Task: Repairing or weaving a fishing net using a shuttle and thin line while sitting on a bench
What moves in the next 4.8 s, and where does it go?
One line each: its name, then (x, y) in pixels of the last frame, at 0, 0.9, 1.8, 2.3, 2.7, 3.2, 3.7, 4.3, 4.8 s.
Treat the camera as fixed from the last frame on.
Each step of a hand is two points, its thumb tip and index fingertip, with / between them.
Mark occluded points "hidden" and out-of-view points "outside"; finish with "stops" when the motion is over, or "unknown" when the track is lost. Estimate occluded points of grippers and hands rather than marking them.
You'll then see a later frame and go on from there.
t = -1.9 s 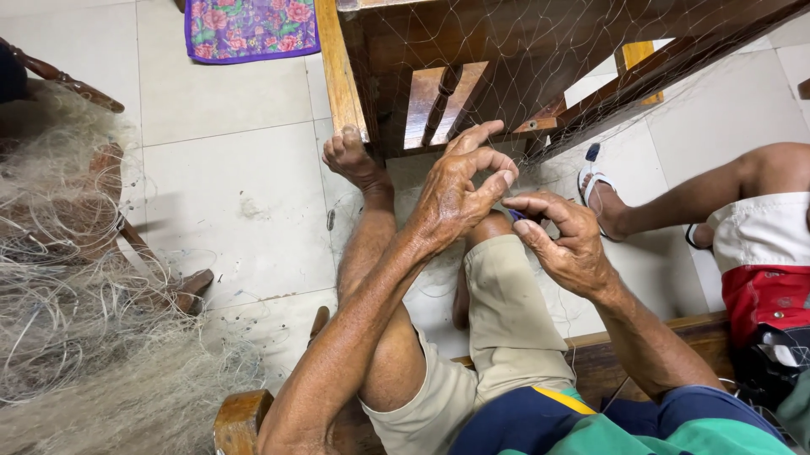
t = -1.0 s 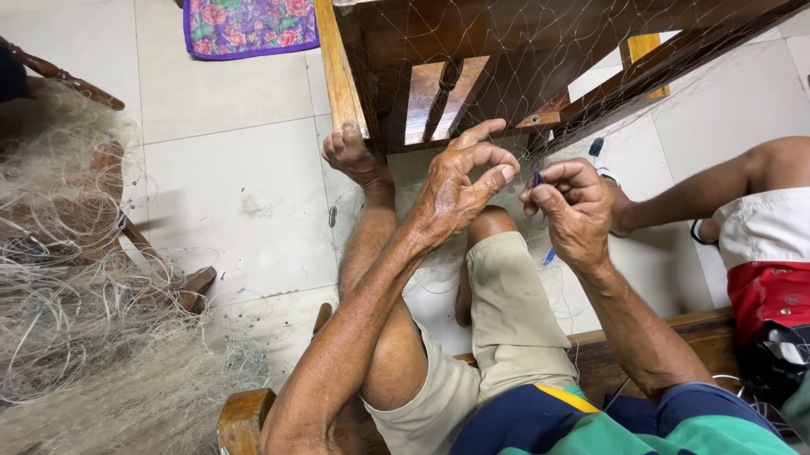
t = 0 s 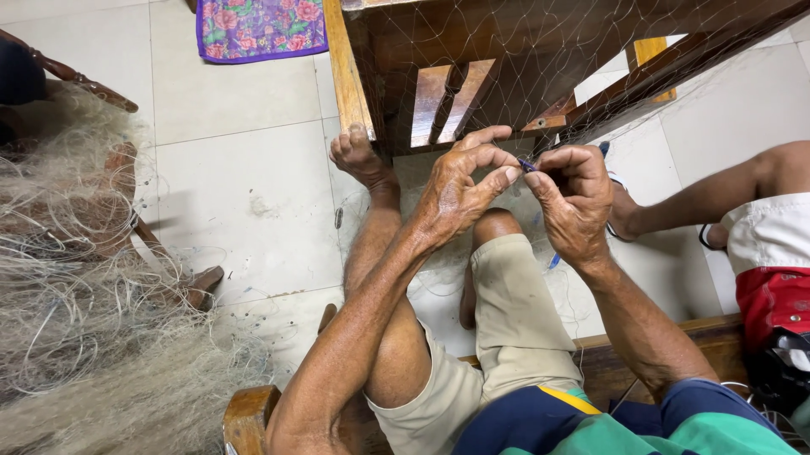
purple netting shuttle: (529, 166) (550, 161) (572, 209) (574, 240) (534, 233) (519, 249) (543, 251) (560, 254) (572, 230)
left hand: (513, 172)/(519, 168) (516, 170)/(522, 168) (518, 169)/(523, 167) (516, 169)/(522, 167) (513, 175)/(521, 170) (509, 177)/(517, 174) (506, 177)/(513, 174) (503, 179)/(510, 176) (496, 178)/(500, 177)
right hand: (531, 169)/(547, 159) (539, 163)/(530, 151) (588, 227)/(589, 215) (608, 250)/(594, 244) (555, 211)/(546, 189) (515, 228)/(508, 212) (542, 233)/(534, 228) (554, 236)/(547, 235) (570, 209)/(563, 209)

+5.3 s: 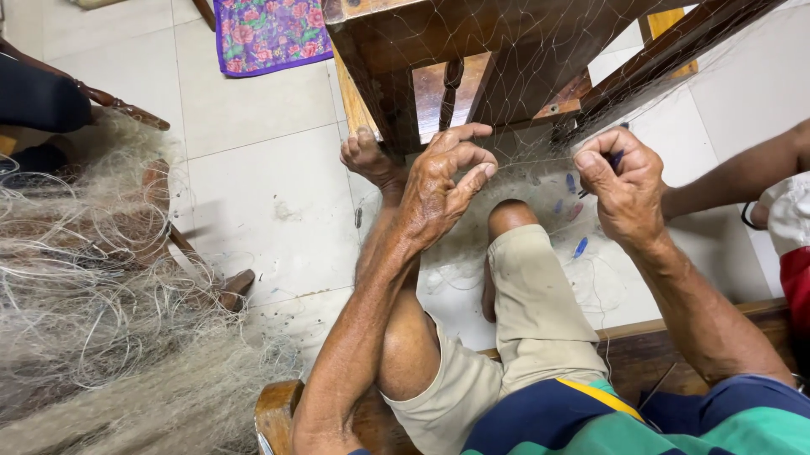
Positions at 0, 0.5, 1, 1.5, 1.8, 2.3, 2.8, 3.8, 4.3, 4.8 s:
purple netting shuttle: (610, 164) (622, 187) (631, 178) (618, 190) (622, 189) (598, 207) (596, 217) (601, 254) (524, 174) (514, 143)
thin mesh fishing net: (544, 63) (546, 62) (544, 63) (553, 55) (553, 55) (553, 55) (553, 55) (553, 55) (561, 57) (560, 58)
left hand: (490, 167)/(493, 169) (493, 164)/(493, 168) (496, 167)/(497, 154) (500, 164)/(506, 132) (493, 158)/(499, 134) (595, 222)/(589, 195) (592, 225)/(596, 205) (598, 260)/(611, 247) (514, 185)/(530, 167) (497, 147)/(503, 142)
right hand: (583, 154)/(584, 162) (587, 175)/(592, 184) (597, 177)/(602, 157) (600, 188)/(598, 166) (607, 186)/(603, 158) (630, 217)/(593, 172) (651, 237)/(604, 175) (592, 188)/(584, 170) (565, 156)/(559, 153) (564, 152)/(562, 151)

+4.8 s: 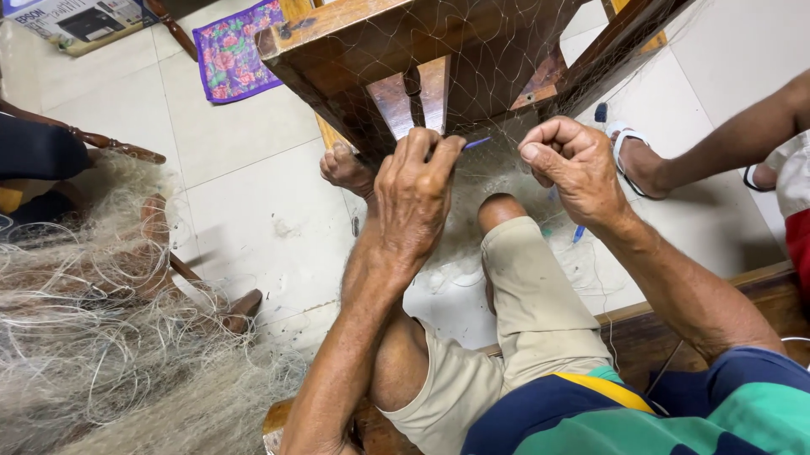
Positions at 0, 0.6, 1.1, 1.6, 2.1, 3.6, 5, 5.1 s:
purple netting shuttle: (468, 145) (493, 132) (497, 142) (518, 148) (529, 144) (643, 170) (595, 181) (599, 182)
left hand: (452, 151)/(458, 146) (471, 130)/(484, 129) (480, 136)/(490, 136) (488, 148)/(512, 137) (502, 153)/(509, 140) (474, 141)/(484, 149) (473, 159)/(473, 161) (473, 159)/(473, 161)
right hand: (523, 146)/(523, 146) (537, 146)/(536, 145) (539, 142)/(536, 143) (522, 148)/(523, 138) (536, 145)/(529, 126) (700, 166)/(675, 157) (560, 179)/(569, 178) (564, 176)/(574, 180)

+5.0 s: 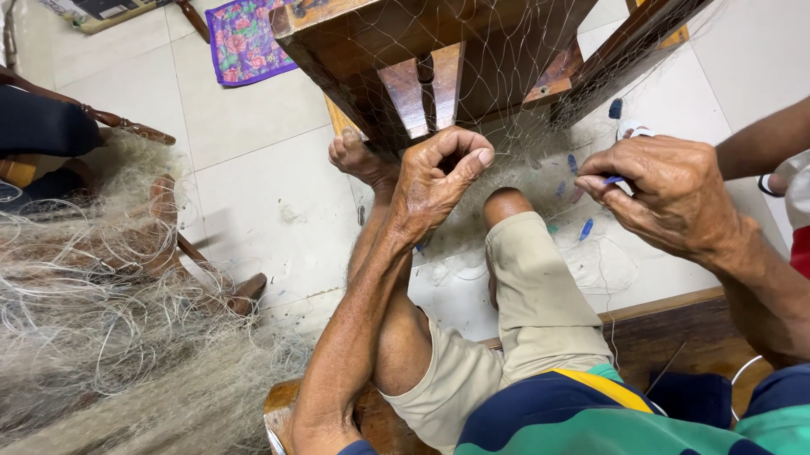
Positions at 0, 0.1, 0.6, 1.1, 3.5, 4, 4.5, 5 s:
purple netting shuttle: (614, 181) (617, 181) (628, 186) (595, 215) hidden (569, 234) (572, 230) (562, 235)
red-handled scissors: hidden hidden hidden hidden outside outside (358, 410) (516, 261)
thin mesh fishing net: (515, 51) (515, 51) (516, 49) (517, 48) hidden (494, 112) (477, 108) (472, 91)
left hand: (488, 153)/(488, 155) (488, 153)/(487, 155) (491, 155)/(488, 158) (509, 159)/(507, 152) outside outside (369, 408)/(353, 383) (502, 291)/(503, 255)
right hand: (577, 177)/(586, 176) (581, 173)/(591, 179) (593, 168)/(603, 178) (562, 202)/(570, 204) (468, 212)/(475, 217) (536, 219)/(542, 228) (532, 222)/(530, 208) (523, 241)/(523, 234)

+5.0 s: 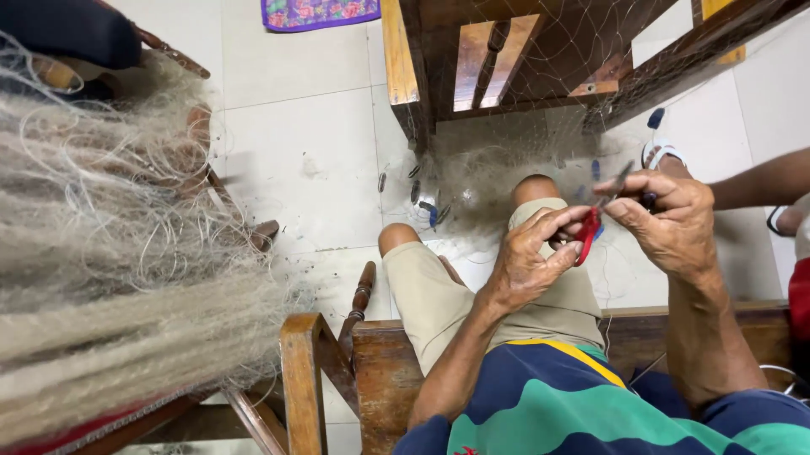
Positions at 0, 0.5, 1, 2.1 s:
purple netting shuttle: (648, 200) (637, 193) (680, 187) (685, 195)
red-handled scissors: (597, 217) (593, 207) (554, 185) (576, 159)
thin mesh fishing net: (582, 51) (596, 33) (609, 31) (609, 31)
left hand: (575, 246)/(586, 210) (591, 242)/(584, 199) (547, 219)/(556, 171) (551, 179)/(574, 146)
right hand: (606, 202)/(605, 196) (602, 192)/(598, 191) (638, 184)/(646, 158) (648, 182)/(647, 174)

